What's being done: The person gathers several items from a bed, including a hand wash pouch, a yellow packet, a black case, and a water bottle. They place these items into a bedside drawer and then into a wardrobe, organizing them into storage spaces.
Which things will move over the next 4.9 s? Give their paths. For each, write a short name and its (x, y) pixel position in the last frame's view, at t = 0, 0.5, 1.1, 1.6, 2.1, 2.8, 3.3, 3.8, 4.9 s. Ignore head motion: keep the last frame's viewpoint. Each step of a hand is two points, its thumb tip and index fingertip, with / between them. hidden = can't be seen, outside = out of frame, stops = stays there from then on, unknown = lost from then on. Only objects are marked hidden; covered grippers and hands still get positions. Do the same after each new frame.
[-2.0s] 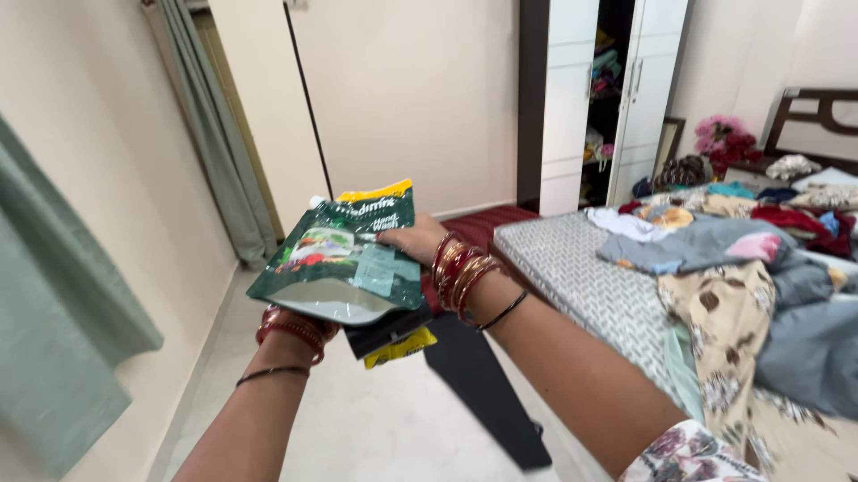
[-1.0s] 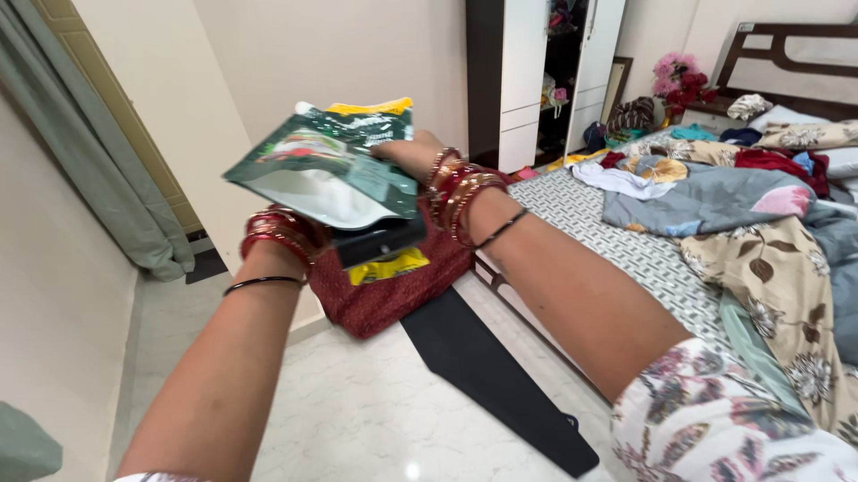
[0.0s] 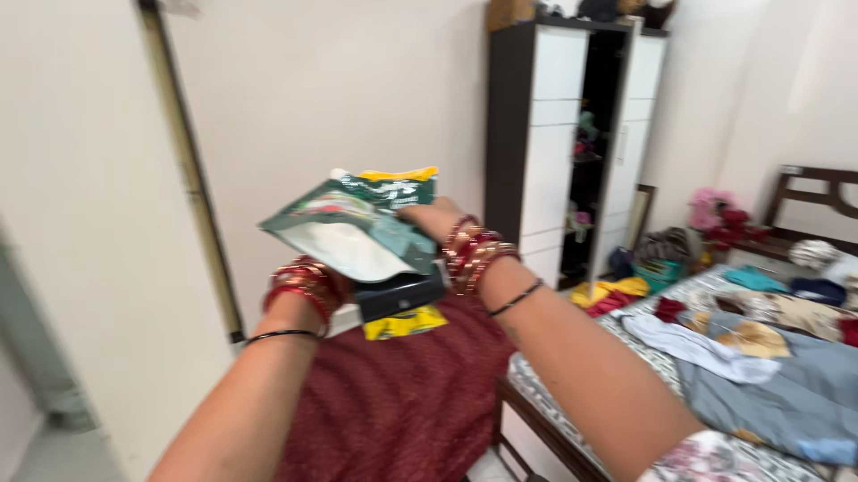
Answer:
green hand wash pouch: (359, 224) (347, 222) (374, 239) (407, 225) (470, 224) (491, 184) (526, 168) (537, 177) (527, 186)
black case: (398, 292) (364, 289) (375, 295) (410, 273) (464, 268) (489, 221) (528, 199) (530, 210) (530, 217)
yellow packet: (404, 323) (368, 307) (376, 308) (412, 283) (466, 273) (491, 229) (526, 210) (530, 217) (538, 223)
left hand: (350, 293)/(338, 272) (336, 273)/(331, 259) (363, 272)/(362, 262) (395, 258)/(395, 250) (441, 234)/(443, 227) (476, 217)/(480, 212) (507, 201)/(508, 201) (523, 204)/(527, 202) (520, 206)/(518, 205)
right hand: (400, 212)/(411, 223) (378, 208)/(382, 213) (405, 231)/(413, 235) (432, 221)/(439, 228) (477, 214)/(502, 215) (496, 178)/(507, 176) (529, 163)/(535, 168) (535, 166)/(544, 166) (565, 159)/(572, 164)

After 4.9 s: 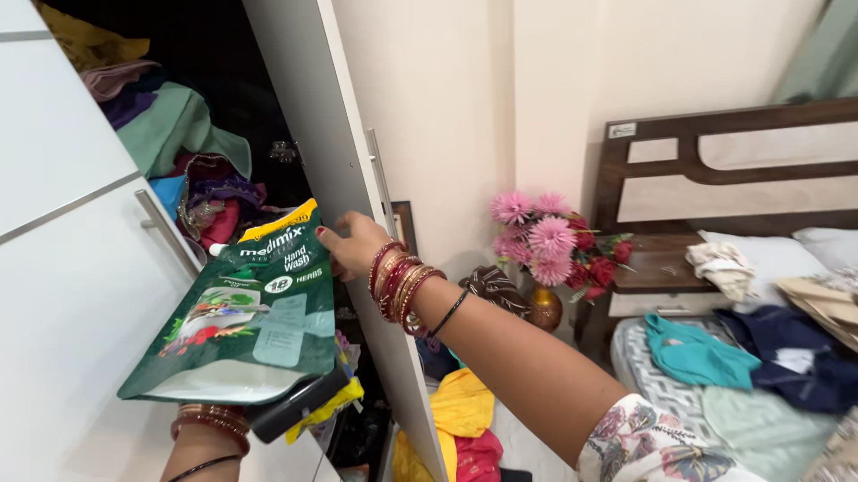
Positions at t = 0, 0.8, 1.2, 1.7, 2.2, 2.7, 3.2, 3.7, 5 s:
green hand wash pouch: (248, 315) (312, 260) (317, 250) (338, 245) (388, 229) (382, 228) (366, 234) (367, 292) (391, 348)
black case: (298, 404) (344, 338) (330, 317) (349, 319) (409, 303) (401, 298) (391, 298) hidden (336, 464)
yellow packet: (326, 408) (360, 339) (349, 317) (364, 322) (419, 305) (411, 299) (406, 293) hidden (339, 437)
white wardrobe door: (351, 187) (389, 156) (358, 196) (387, 200) (435, 195) (447, 185) (443, 267) stops
left hand: (254, 397)/(249, 380) (285, 258)/(276, 253) (296, 249)/(287, 247) (307, 253)/(304, 252) (359, 245)/(363, 240) (351, 252)/(355, 247) (341, 252)/(347, 247) (315, 341)/(323, 333) (312, 456)/(318, 451)
right hand: (321, 234)/(341, 228) (379, 205)/(374, 195) (351, 211)/(350, 214) (377, 195)/(387, 167) (471, 168)/(482, 142) (491, 172)/(516, 141) (464, 168)/(490, 142) (357, 303)/(356, 298) (391, 362)/(382, 361)

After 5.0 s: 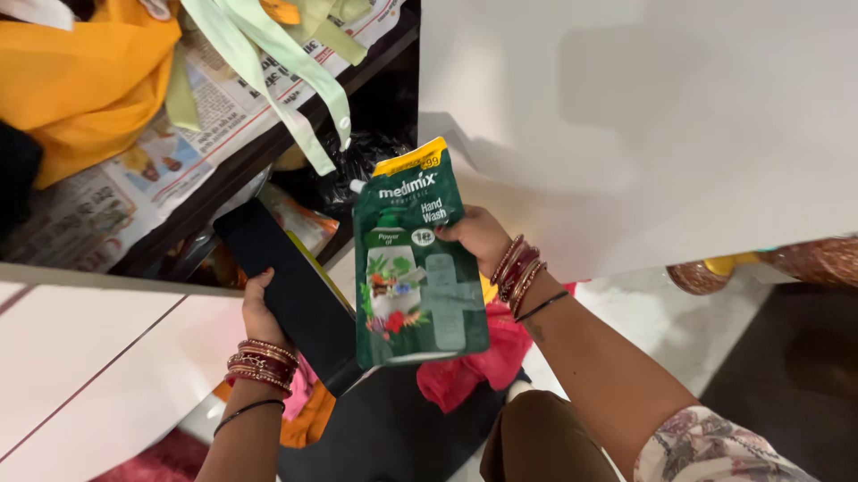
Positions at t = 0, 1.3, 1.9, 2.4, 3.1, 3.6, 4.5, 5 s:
green hand wash pouch: (416, 261) (320, 156) (329, 150) (378, 194) stops
black case: (292, 295) (288, 283) (300, 294) (304, 303) (349, 219) (458, 279) (264, 111) (333, 148)
yellow packet: (316, 268) (327, 258) (336, 274) (313, 300) (283, 335) (245, 276) (215, 199) (291, 211)
left hand: (268, 270)/(285, 263) (239, 247)/(258, 241) (255, 257)/(276, 251) (235, 275)/(274, 263) (282, 288)/(289, 282) (282, 260)/(238, 240) (254, 207)/(187, 185) (315, 226)/(271, 209)
right hand: (435, 234)/(427, 221) (336, 217)/(343, 170) (340, 207)/(374, 164) (253, 336)/(274, 253) (311, 233)/(325, 160) (431, 306)/(431, 242) (282, 189)/(303, 82) (322, 175)/(356, 98)

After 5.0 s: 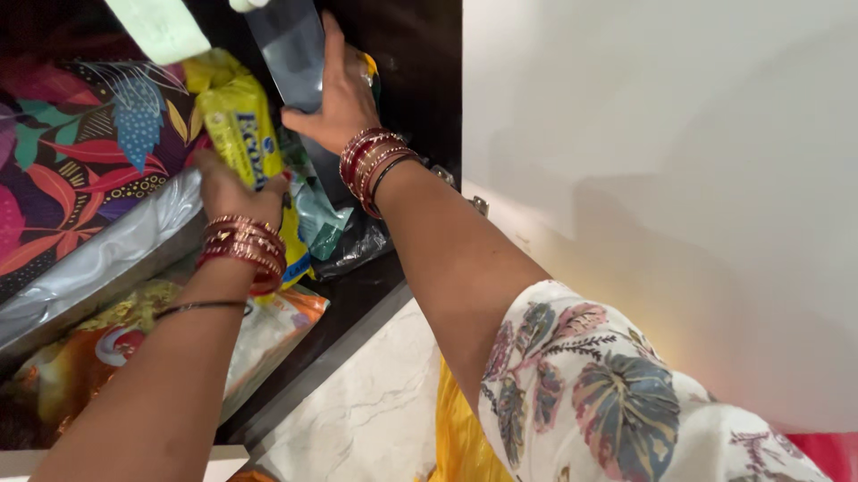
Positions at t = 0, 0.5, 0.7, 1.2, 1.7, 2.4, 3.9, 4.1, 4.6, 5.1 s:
black case: (302, 80) (298, 102) (313, 105) (329, 111) (354, 92) (327, 122) hidden hidden hidden hidden
yellow packet: (248, 154) (275, 164) (280, 147) (289, 104) (321, 64) (280, 111) hidden hidden hidden hidden
white wardrobe door: (664, 187) (664, 187) (664, 187) (664, 187) (664, 187) (664, 187) (664, 187) (664, 187) outside outside
left hand: (281, 181)/(227, 157) (313, 210)/(250, 146) (326, 238)/(261, 160) (291, 208)/(271, 137) (294, 161)/(290, 115) (306, 238)/(266, 164) (540, 167)/(576, 51) (640, 86)/outside outside outside
right hand: (288, 114)/(328, 13) (298, 164)/(316, 98) (341, 194)/(329, 130) (337, 206)/(344, 139) (336, 205)/(342, 139) (312, 255)/(328, 169) (513, 132)/(536, 48) (678, 27)/outside outside outside

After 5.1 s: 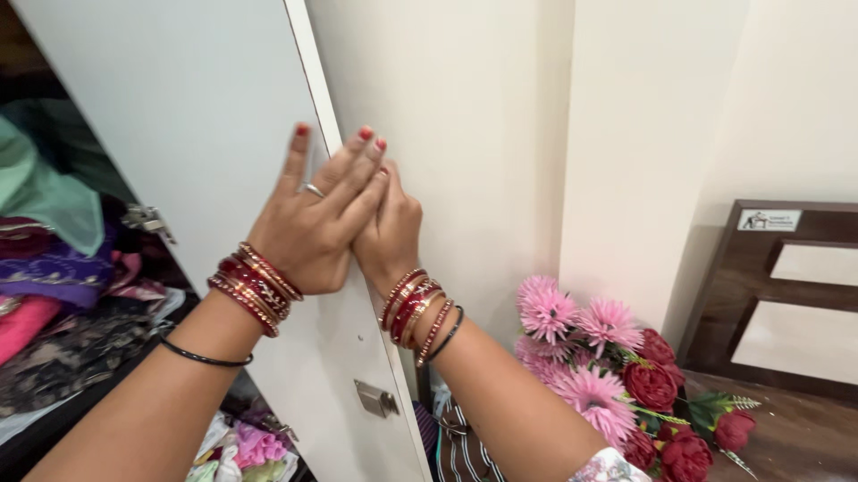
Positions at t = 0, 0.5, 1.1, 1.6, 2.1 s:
white wardrobe door: (248, 187) (296, 227) (215, 306) (115, 336) (90, 337)
left hand: (351, 220)/(378, 169) (318, 268)/(337, 225) (26, 302)/outside outside outside
right hand: (365, 181)/(365, 165) (325, 220)/(323, 230) (17, 228)/(42, 234) outside outside

